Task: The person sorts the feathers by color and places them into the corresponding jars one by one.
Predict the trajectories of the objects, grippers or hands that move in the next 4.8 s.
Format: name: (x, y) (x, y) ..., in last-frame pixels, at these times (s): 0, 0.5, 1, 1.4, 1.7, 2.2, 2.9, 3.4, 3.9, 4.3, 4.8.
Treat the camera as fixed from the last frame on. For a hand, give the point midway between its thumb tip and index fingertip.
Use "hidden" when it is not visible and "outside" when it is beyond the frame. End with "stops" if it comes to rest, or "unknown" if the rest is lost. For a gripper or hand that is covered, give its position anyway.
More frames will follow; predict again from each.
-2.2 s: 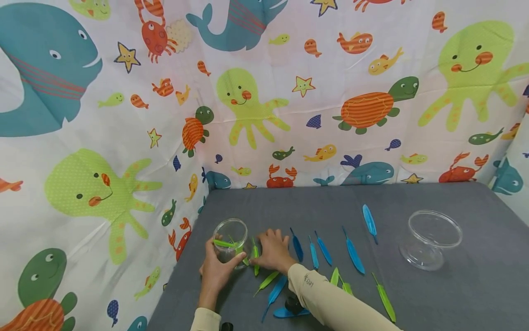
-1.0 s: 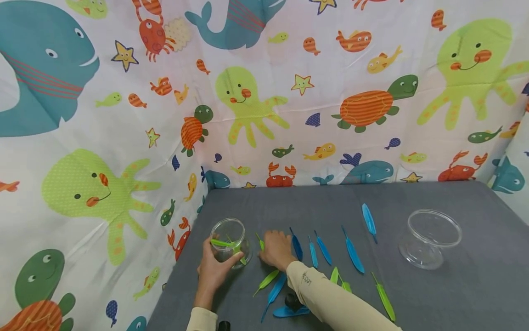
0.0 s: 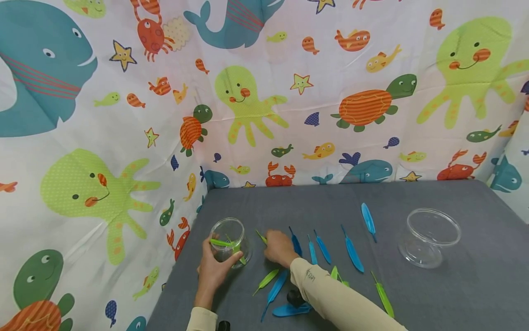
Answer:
green feather: (264, 240) (262, 232) (247, 221) (238, 218) (233, 217) (233, 219) (244, 249) stops
right hand: (271, 248) (263, 230) (247, 219) (238, 217) (233, 216) (233, 220) (234, 217) (247, 218) (256, 226) (254, 244) (258, 261)

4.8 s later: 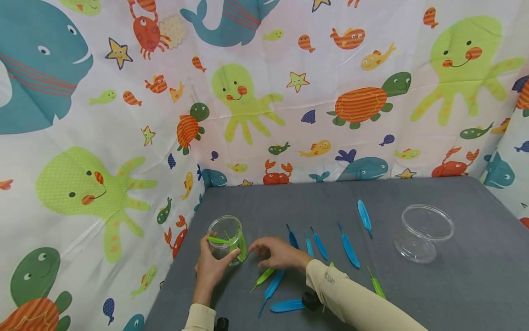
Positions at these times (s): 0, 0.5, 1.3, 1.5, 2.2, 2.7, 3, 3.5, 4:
green feather: (264, 276) (261, 279) (259, 269) (254, 256) (240, 219) (234, 214) (231, 214) (227, 218) hidden
right hand: (256, 258) (263, 274) (261, 270) (257, 260) (240, 223) (233, 217) (229, 217) (227, 221) (237, 215)

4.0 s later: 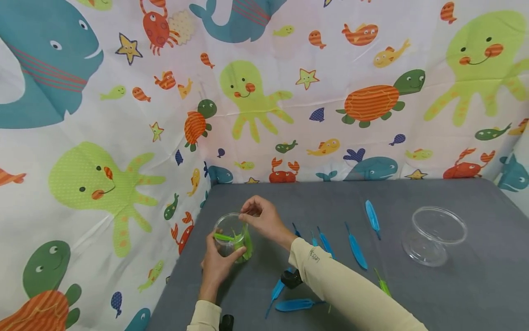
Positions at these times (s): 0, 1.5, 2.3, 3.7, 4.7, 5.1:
green feather: (384, 287) (384, 287) (384, 287) (381, 284) (354, 239) (327, 218)
right hand: (244, 213) (326, 241) (363, 265) (382, 291) (356, 238) (332, 216)

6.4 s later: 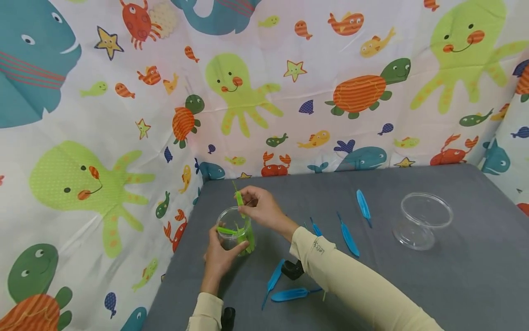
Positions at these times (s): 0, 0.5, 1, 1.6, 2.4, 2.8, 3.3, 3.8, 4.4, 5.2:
green feather: (327, 274) (327, 274) (327, 274) (327, 274) (327, 274) (327, 274) (331, 274) (327, 272) (306, 230) (264, 202)
right hand: (239, 204) (240, 207) (240, 208) (261, 205) (297, 245) (319, 263) (329, 266) (332, 267) (311, 237) (265, 211)

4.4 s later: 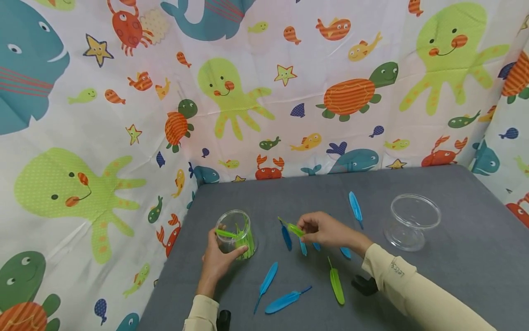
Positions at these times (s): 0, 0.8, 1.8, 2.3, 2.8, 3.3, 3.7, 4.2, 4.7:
green feather: (295, 230) (253, 203) (232, 209) hidden hidden hidden hidden hidden hidden
right hand: (302, 238) (256, 212) (234, 214) (238, 210) (264, 211) (293, 235) (315, 247) (327, 263) (329, 276)

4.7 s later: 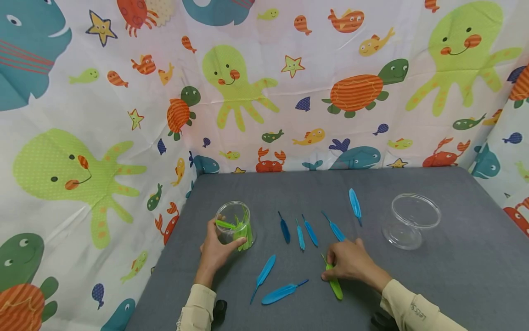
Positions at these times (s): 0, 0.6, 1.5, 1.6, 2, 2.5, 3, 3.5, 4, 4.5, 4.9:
green feather: (334, 280) (335, 280) (314, 242) (310, 236) (289, 223) (265, 213) (246, 207) (236, 202) (232, 208) hidden hidden
right hand: (328, 271) (322, 270) (308, 232) (304, 227) (288, 215) (268, 207) (252, 199) (242, 195) (237, 199) (244, 198) (261, 197)

